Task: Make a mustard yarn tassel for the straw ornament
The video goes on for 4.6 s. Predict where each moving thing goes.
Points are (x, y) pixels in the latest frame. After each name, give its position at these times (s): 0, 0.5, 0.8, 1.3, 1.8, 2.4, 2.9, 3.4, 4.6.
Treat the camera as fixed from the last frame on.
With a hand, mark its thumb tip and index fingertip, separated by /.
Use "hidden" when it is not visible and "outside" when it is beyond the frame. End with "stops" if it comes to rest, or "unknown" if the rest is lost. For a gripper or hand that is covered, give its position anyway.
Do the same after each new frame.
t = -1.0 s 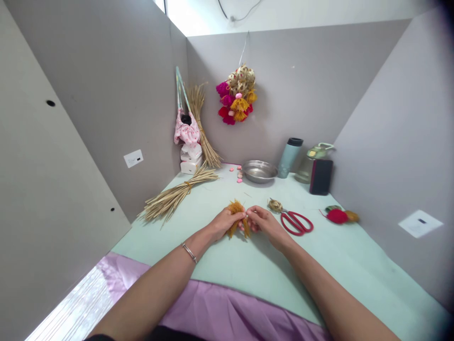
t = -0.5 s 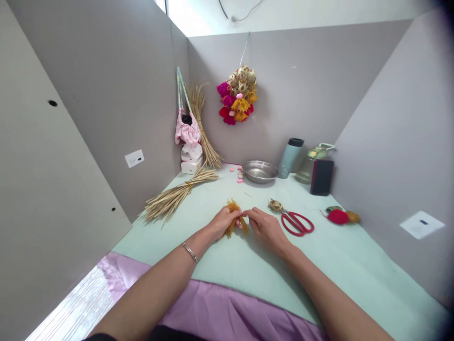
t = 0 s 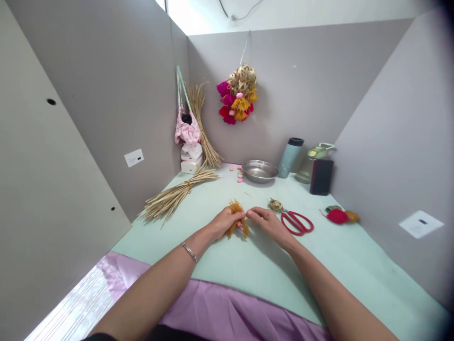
left hand: (247, 214)/(245, 219) (255, 222)/(249, 225) (249, 212)/(246, 216) (246, 209)/(244, 218) (248, 213)/(246, 217) (247, 214)/(246, 217) (248, 216)/(246, 220) (246, 216)/(245, 220) (247, 210)/(247, 213)

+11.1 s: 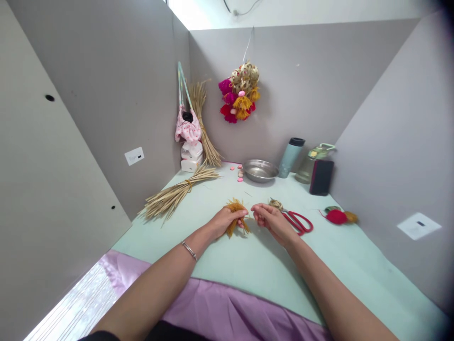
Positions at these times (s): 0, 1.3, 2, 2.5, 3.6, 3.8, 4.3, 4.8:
right hand: (254, 207)/(252, 212) (250, 208)/(250, 219) (248, 213)/(249, 218) (249, 218)/(249, 220) (248, 211)/(250, 219) (248, 213)/(249, 218) (249, 219)/(248, 221) (250, 218)/(250, 221)

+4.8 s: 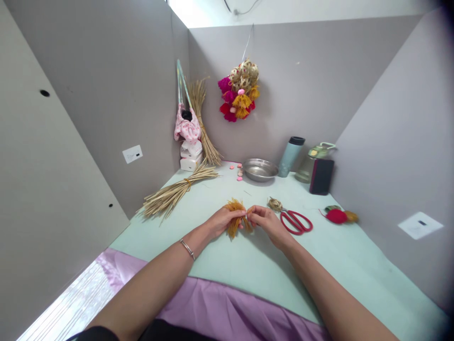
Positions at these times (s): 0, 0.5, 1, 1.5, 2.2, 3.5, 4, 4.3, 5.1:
left hand: (249, 213)/(247, 216) (246, 208)/(244, 209) (246, 207)/(245, 209) (246, 206)/(247, 205) (248, 209)/(246, 213) (245, 205)/(244, 206) (247, 209)/(247, 208) (250, 214)/(249, 216) (250, 213)/(247, 213)
right hand: (248, 216)/(249, 219) (247, 214)/(248, 217) (246, 213)/(247, 217) (245, 214)/(246, 217) (249, 209)/(250, 213) (249, 212)/(249, 216) (249, 209)/(249, 213) (252, 203)/(248, 209) (256, 201)/(250, 212)

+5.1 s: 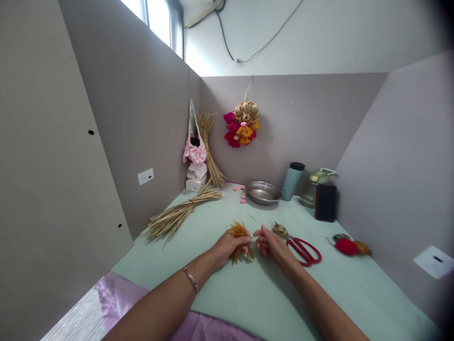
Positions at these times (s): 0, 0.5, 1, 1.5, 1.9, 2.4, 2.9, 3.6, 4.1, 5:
left hand: (254, 239)/(252, 240) (251, 236)/(250, 240) (253, 239)/(251, 244) (253, 241)/(251, 245) (250, 236)/(249, 241) (250, 233)/(250, 237) (250, 231)/(251, 234) (256, 244)/(255, 241) (247, 230)/(246, 233) (248, 232)/(246, 238)
right hand: (260, 227)/(255, 239) (251, 235)/(254, 244) (250, 237)/(252, 245) (252, 240)/(252, 247) (251, 244)/(253, 248) (251, 243)/(253, 247) (251, 242)/(253, 245) (254, 231)/(252, 237) (247, 240)/(249, 246) (245, 244)/(248, 253)

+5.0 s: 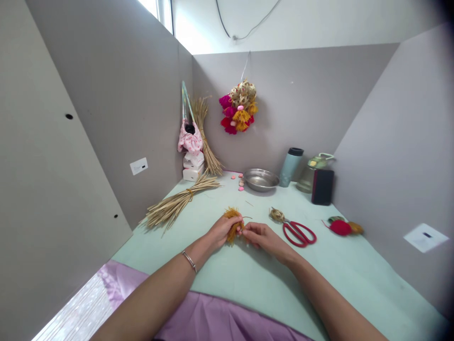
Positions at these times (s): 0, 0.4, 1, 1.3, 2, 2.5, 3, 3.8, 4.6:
left hand: (245, 218)/(244, 223) (250, 223)/(249, 228) (250, 225)/(248, 228) (247, 224)/(247, 228) (248, 218)/(248, 221) (248, 220)/(249, 221) (248, 220)/(247, 221) (248, 219)/(246, 222) (250, 225)/(248, 224)
right hand: (243, 229)/(245, 237) (249, 219)/(254, 234) (248, 226)/(250, 229) (248, 227)/(250, 229) (248, 226)/(249, 229) (249, 222)/(250, 225) (249, 222)/(250, 227) (255, 216)/(250, 218) (251, 219)/(251, 225)

